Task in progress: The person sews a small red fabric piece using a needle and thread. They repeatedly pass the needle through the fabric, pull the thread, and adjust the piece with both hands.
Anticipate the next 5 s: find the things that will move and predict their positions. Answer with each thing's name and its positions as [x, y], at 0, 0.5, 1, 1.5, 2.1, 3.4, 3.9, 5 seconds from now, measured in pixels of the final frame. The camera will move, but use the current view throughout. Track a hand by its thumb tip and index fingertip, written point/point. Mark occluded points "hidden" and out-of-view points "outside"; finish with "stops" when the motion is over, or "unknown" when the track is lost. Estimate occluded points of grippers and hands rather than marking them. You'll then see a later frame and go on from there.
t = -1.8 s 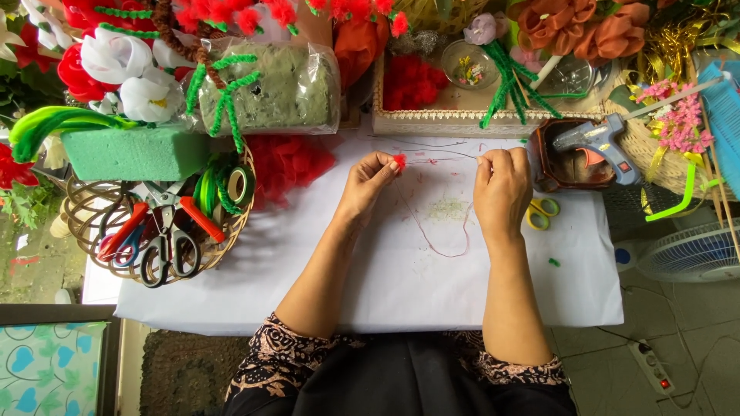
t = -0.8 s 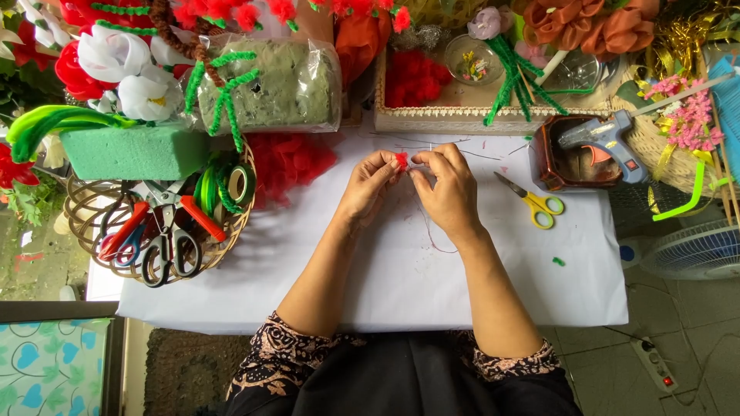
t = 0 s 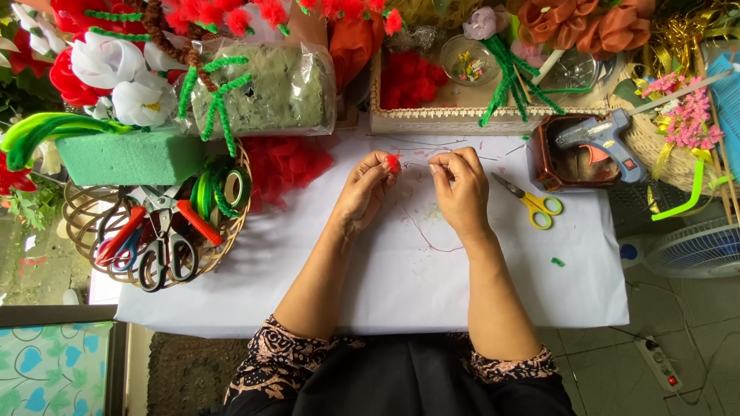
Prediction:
small red fabric piece: [393, 163] [394, 172] [398, 171] [407, 174] [401, 161] [382, 152] [379, 151] [392, 163]
needle with red thread: [437, 248] [435, 242] [433, 241] [431, 243] [459, 216] [443, 224] [353, 234] [409, 277]
left hand: [389, 164]/[392, 164] [389, 174]/[394, 171] [396, 173]/[402, 171] [404, 175]/[407, 174] [397, 163]/[398, 161] [379, 153]/[381, 152] [375, 153]/[377, 152] [389, 164]/[392, 161]
right hand: [434, 166]/[433, 165] [413, 173]/[409, 170] [435, 162]/[423, 165] [421, 164]/[422, 167] [393, 181]/[397, 180] [363, 243]/[366, 246] [340, 300]/[346, 300] [425, 161]/[417, 156]

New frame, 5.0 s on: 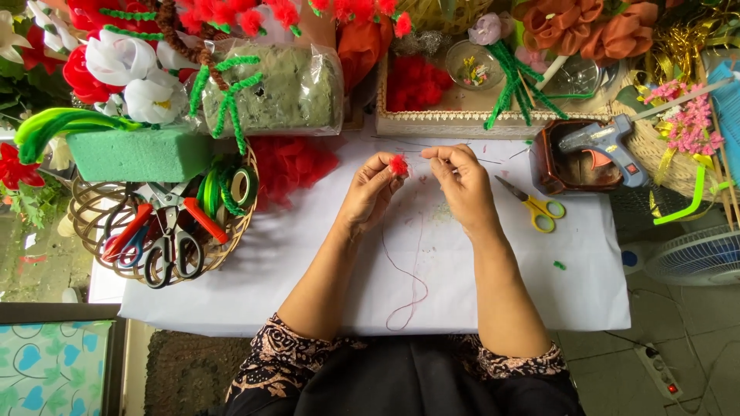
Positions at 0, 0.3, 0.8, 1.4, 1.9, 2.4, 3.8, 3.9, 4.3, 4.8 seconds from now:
small red fabric piece: [398, 165] [404, 169] [400, 169] [397, 168] [390, 165] [380, 167] [393, 184] [395, 185] [391, 182] [382, 178]
needle with red thread: [414, 277] [414, 274] [415, 272] [418, 273] [423, 272] [424, 272] [428, 259] stops
left hand: [395, 165]/[398, 163] [399, 166]/[402, 167] [395, 167]/[399, 169] [394, 167]/[397, 168] [387, 165]/[390, 164] [378, 169]/[383, 166] [391, 189]/[395, 187] [392, 188]/[397, 186] [388, 184]/[394, 182] [380, 180]/[386, 178]
right hand: [432, 163]/[424, 158] [417, 171]/[415, 171] [439, 172]/[438, 173] [478, 169]/[476, 180] [508, 166]/[502, 180] [461, 165]/[466, 176] [428, 174]/[427, 174] [431, 175]/[430, 176] [443, 171]/[444, 174] [464, 162]/[461, 162]

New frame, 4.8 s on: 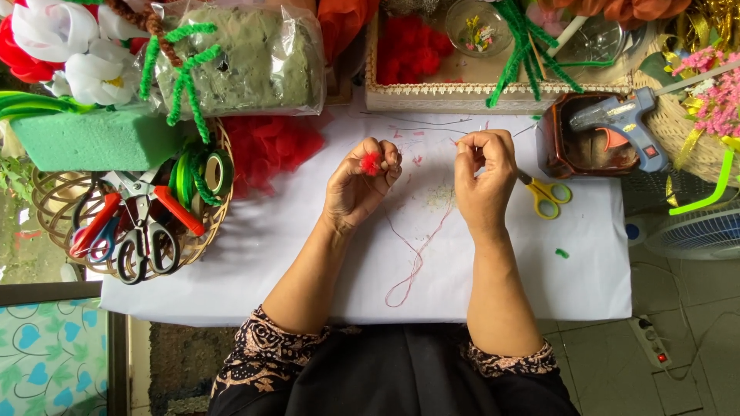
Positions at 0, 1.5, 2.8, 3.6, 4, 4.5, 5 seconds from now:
small red fabric piece: [370, 164] [370, 162] [372, 162] [379, 172] [356, 157] [375, 149] [379, 145]
left hand: [368, 167]/[375, 164] [367, 166]/[374, 163] [368, 166]/[374, 161] [375, 175]/[380, 172] [356, 163]/[359, 158] [371, 152]/[374, 151] [377, 147]/[378, 151]
right hand: [463, 146]/[460, 146] [460, 146]/[457, 149] [439, 153]/[440, 156] [465, 143]/[465, 144] [488, 138]/[488, 140] [417, 159]/[418, 157] [387, 173]/[395, 166]

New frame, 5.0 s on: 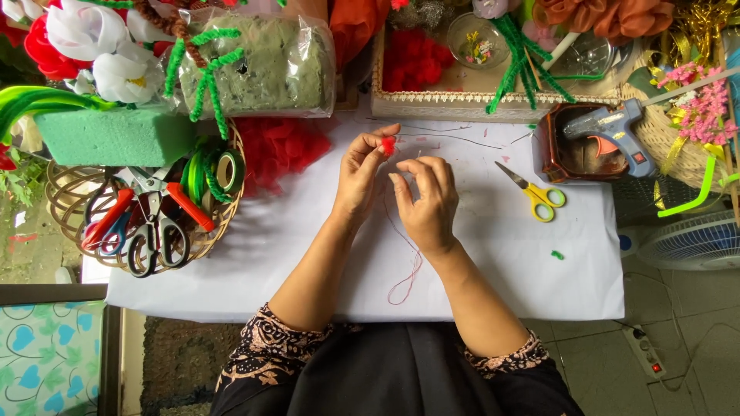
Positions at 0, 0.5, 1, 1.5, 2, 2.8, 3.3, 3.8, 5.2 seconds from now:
small red fabric piece: [387, 146] [390, 146] [383, 144] [381, 145] [378, 147] [378, 141] [385, 143] [386, 143] [415, 157]
needle with red thread: [416, 257] [413, 265] [370, 197] [376, 228] [381, 254] [380, 275] [382, 284] [396, 296] [512, 274]
left hand: [385, 147]/[386, 151] [388, 148]/[388, 151] [381, 146]/[382, 146] [379, 148]/[379, 147] [379, 150]/[377, 151] [377, 144]/[377, 141] [382, 144]/[382, 147] [383, 143]/[382, 150] [412, 159]/[411, 159]
right hand: [395, 170]/[403, 164] [386, 173]/[387, 178] [360, 228]/[360, 234] [368, 300]/[367, 304] [374, 354]/[373, 357] outside outside outside [423, 163]/[424, 162]

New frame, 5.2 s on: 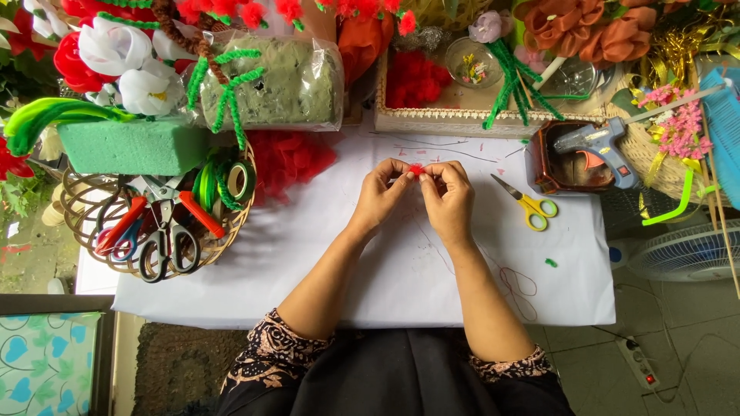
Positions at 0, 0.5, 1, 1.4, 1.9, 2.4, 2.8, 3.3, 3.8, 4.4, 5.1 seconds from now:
small red fabric piece: [416, 171] [411, 170] [400, 168] [402, 170] [402, 169] [406, 170] [406, 171] [409, 170] [410, 174] [414, 192] [395, 178]
needle with red thread: [509, 281] [514, 281] [461, 279] [514, 282] [510, 279] [510, 279] [511, 280] [506, 278] [504, 274] [442, 244] [459, 220]
left hand: [414, 173]/[413, 173] [410, 174]/[409, 176] [398, 168]/[398, 172] [400, 173]/[399, 176] [402, 172]/[401, 174] [404, 173]/[403, 173] [404, 173]/[402, 173] [403, 172]/[402, 173] [406, 174]/[407, 174] [413, 192]/[411, 192] [392, 179]/[390, 180]
right hand: [424, 177]/[425, 176] [424, 176]/[424, 176] [496, 221]/[497, 219] [432, 196]/[426, 192] [415, 182]/[410, 176] [415, 182]/[412, 175] [413, 184]/[412, 170] [407, 182]/[410, 168] [406, 178]/[412, 170] [419, 176]/[420, 178] [651, 170]/[643, 175]

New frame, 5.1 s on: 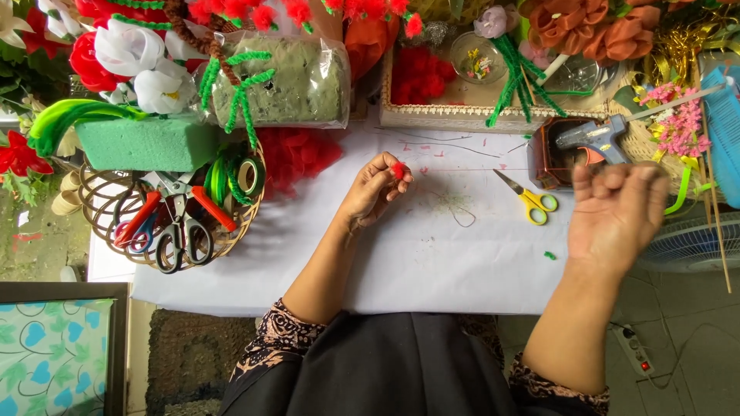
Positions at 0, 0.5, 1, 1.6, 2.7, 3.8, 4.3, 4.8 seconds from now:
needle with red thread: [460, 213] hidden hidden [513, 232] [506, 159] hidden hidden [530, 247]

